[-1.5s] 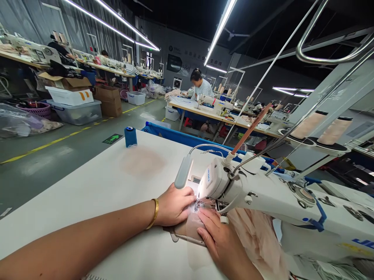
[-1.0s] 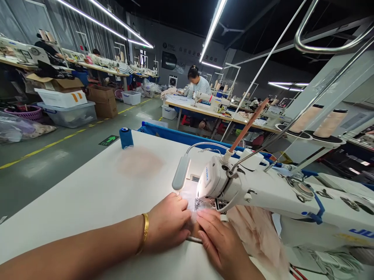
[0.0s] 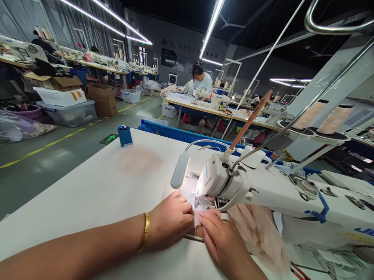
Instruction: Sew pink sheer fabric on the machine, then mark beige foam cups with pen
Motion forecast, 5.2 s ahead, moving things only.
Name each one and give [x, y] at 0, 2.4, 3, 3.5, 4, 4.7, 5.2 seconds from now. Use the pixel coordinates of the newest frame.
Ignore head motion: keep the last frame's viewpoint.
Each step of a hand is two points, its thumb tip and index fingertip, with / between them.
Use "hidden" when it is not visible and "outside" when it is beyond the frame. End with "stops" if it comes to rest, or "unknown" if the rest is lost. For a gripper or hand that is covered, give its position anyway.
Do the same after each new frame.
pink sheer fabric piece: [193, 208] [168, 236] [130, 243] [110, 231] [137, 165] [145, 163] hidden
left hand: [190, 224]/[185, 228] [163, 223]/[158, 231] [108, 235]/[114, 234] [112, 200]/[114, 202] [131, 145]/[130, 148] [138, 162]/[142, 158] [141, 215]/[150, 217]

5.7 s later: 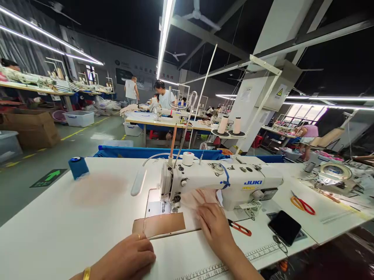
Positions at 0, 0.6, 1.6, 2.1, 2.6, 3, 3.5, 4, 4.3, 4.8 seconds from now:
pink sheer fabric piece: [194, 204] [173, 244] [175, 252] [154, 251] [150, 266] [157, 262] [157, 258] [160, 258] [159, 259] [158, 259]
left hand: [152, 261]/[149, 274] [155, 247]/[164, 247] [176, 257]/[173, 243] [125, 233]/[127, 226] [160, 225]/[155, 228] [162, 226]/[156, 229] [162, 224]/[161, 230] [166, 225]/[164, 228] [166, 227]/[161, 226] [165, 228]/[161, 226]
right hand: [201, 215]/[196, 211] outside [181, 238]/[178, 243] [170, 257]/[161, 257] [175, 260]/[167, 253] [167, 234]/[164, 226] [168, 225]/[168, 229] stops

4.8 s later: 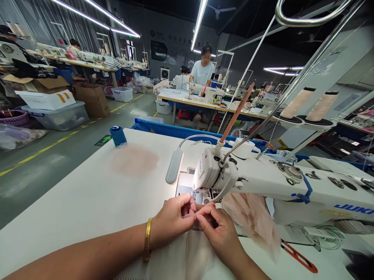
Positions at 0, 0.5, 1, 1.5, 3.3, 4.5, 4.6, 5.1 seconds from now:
pink sheer fabric piece: [187, 250] [188, 251] [188, 250] [187, 248] [193, 232] [200, 203] [200, 203] [200, 213]
left hand: [196, 219]/[192, 215] [196, 219]/[191, 217] [197, 217]/[192, 218] [188, 210]/[187, 211] unknown
right hand: [199, 214]/[198, 221] [200, 215]/[199, 222] [200, 214]/[200, 222] [197, 208]/[197, 215] [200, 241]/[196, 219] [214, 204]/[212, 207] [214, 204]/[212, 208] [210, 214]/[206, 218]

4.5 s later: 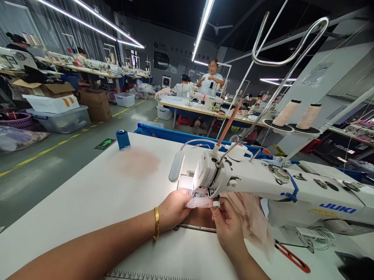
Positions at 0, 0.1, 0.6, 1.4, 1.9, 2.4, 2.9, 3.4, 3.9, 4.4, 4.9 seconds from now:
pink sheer fabric piece: [199, 203] [199, 203] [199, 213] [197, 218] [196, 212] [197, 209] [194, 211] [193, 208] [193, 205] [192, 198] [193, 200]
left hand: [191, 206]/[191, 212] [191, 207]/[191, 213] [190, 219]/[188, 225] [190, 215]/[189, 223] [191, 209]/[193, 213] [190, 213]/[190, 220] [183, 215]/[184, 224] [184, 216]/[184, 224] [186, 215]/[186, 219] [189, 203]/[187, 210] [188, 199]/[187, 207]
right hand: [212, 203]/[210, 207] [212, 203]/[210, 208] [208, 213]/[205, 217] [204, 225]/[196, 219] [200, 211]/[194, 209] [200, 213]/[198, 221] [202, 224]/[194, 224] [202, 221]/[192, 217] [203, 215]/[193, 212] [203, 211]/[193, 203] [202, 209]/[196, 196]

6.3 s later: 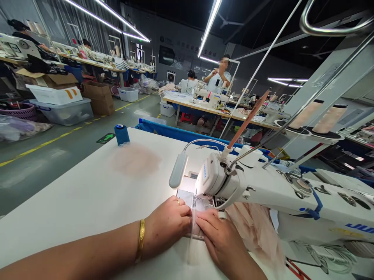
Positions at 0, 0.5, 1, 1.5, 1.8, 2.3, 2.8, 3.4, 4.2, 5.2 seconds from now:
pink sheer fabric piece: [193, 218] [194, 212] [198, 207] [200, 207] [200, 207] [195, 214] [194, 208] [192, 205] [195, 200] [193, 197]
left hand: [190, 222]/[186, 229] [186, 217]/[186, 225] [188, 242]/[191, 223] [198, 215]/[195, 211] [193, 213]/[194, 215] [190, 227]/[187, 239] [187, 218]/[186, 228] [184, 219]/[185, 228] [189, 202]/[189, 208] [189, 201]/[187, 208]
right hand: [207, 228]/[193, 220] [211, 229]/[195, 215] [205, 218]/[201, 226] [206, 216]/[200, 221] [205, 217]/[199, 222] [197, 237]/[197, 240] [200, 228]/[194, 226] [202, 226]/[192, 221] [205, 214]/[195, 211] [205, 216]/[195, 203]

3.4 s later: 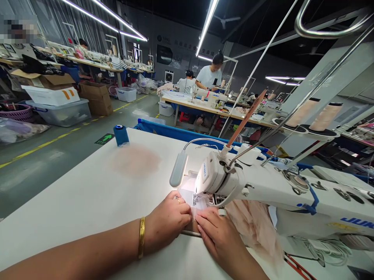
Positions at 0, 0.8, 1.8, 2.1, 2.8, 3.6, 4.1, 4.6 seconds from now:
pink sheer fabric piece: [193, 204] [195, 198] [193, 195] [191, 196] [172, 224] [177, 250] stops
left hand: [185, 218]/[186, 226] [190, 201]/[189, 207] [189, 200]/[187, 207] [188, 204]/[186, 198] [162, 223]/[161, 226] [192, 215]/[187, 220] [193, 214]/[191, 220] [194, 218]/[190, 216]
right hand: [203, 224]/[193, 219] [206, 212]/[196, 209] [205, 214]/[195, 201] [206, 214]/[196, 200] [181, 230]/[175, 239] [196, 218]/[195, 217] [198, 213]/[196, 217] [200, 214]/[197, 222]

